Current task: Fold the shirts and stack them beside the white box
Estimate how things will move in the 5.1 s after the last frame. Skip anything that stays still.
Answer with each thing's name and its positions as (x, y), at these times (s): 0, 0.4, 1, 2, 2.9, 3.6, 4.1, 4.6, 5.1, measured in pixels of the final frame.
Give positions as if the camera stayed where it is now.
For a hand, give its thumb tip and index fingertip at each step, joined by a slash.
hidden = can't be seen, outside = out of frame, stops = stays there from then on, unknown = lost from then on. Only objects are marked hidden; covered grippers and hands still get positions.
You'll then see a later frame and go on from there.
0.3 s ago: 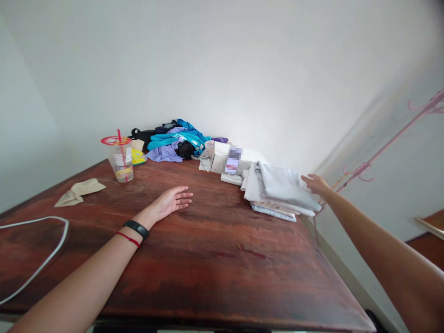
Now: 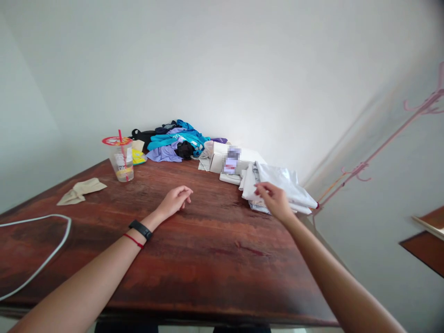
pale white collared shirt: (284, 185) (284, 185) (284, 185) (284, 185) (284, 185) (284, 185) (286, 185) (287, 186) (239, 205)
left hand: (192, 192)/(192, 195) (198, 204)/(197, 209) (200, 203)/(198, 207) (204, 205)/(193, 215) (205, 206)/(198, 215) (203, 206)/(204, 210) (205, 207)/(205, 211) (205, 208)/(206, 212) (201, 196)/(215, 215)
right hand: (259, 187)/(255, 187) (227, 213)/(224, 217) (239, 202)/(238, 206) (247, 204)/(248, 208) (242, 200)/(244, 209) (242, 201)/(242, 210) (277, 189)/(263, 194) (278, 188)/(275, 190) (229, 234)/(222, 232)

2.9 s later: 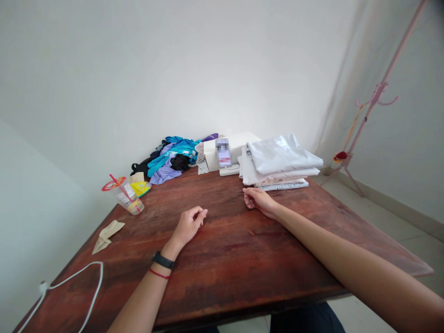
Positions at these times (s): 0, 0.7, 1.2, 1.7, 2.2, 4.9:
pale white collared shirt: (282, 155) (282, 155) (283, 155) (283, 156) (238, 197) hidden
left hand: (206, 210)/(204, 220) (206, 211)/(210, 213) (207, 212)/(210, 214) (207, 212)/(211, 214) (195, 204)/(218, 215) unknown
right hand: (242, 190)/(247, 197) (241, 191)/(245, 199) (272, 165)/(260, 175) (269, 163)/(269, 166) (231, 230)/(227, 230) (241, 192)/(232, 198)

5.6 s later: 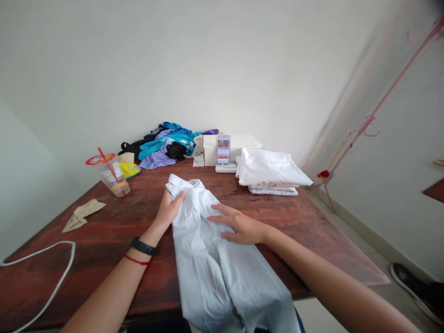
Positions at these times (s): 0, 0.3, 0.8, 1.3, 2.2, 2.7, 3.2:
pale white collared shirt: (219, 259) (218, 254) (223, 259) (223, 260) (218, 247) stops
left hand: (186, 190)/(181, 186) (180, 186)/(179, 184) (188, 193)/(185, 184) (210, 221)/(201, 227) (204, 215)/(208, 203) (200, 217)/(203, 205) (168, 201)/(183, 191)
right hand: (224, 239)/(208, 221) (220, 241)/(214, 235) (223, 223)/(229, 226) (228, 214)/(235, 219) (239, 196)/(236, 194) (233, 210)/(233, 202) (242, 195)/(242, 199)

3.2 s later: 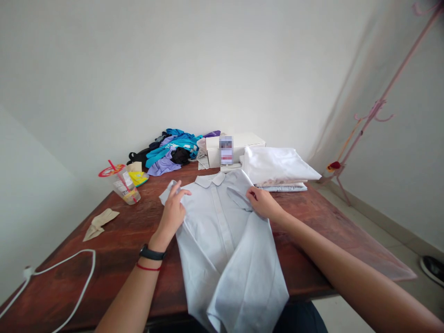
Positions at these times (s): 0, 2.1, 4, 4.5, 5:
pale white collared shirt: (228, 246) (211, 240) (206, 225) (191, 195) (207, 188)
right hand: (249, 195)/(249, 199) (218, 203)/(215, 203) (214, 251)/(195, 243) (206, 231)/(205, 228) (206, 221)/(207, 213)

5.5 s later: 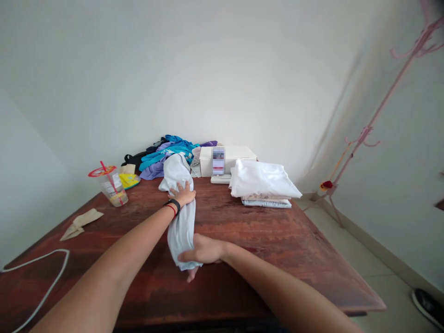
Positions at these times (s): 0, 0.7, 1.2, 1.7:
pale white collared shirt: (180, 211) (169, 214) (165, 224) (165, 224)
left hand: (196, 190)/(186, 181) (186, 186)/(185, 176) (205, 180)/(194, 165) (266, 205)/(269, 176)
right hand: (173, 263)/(180, 258) (187, 296)/(182, 311) (191, 285)/(172, 301) (188, 284)/(181, 300)

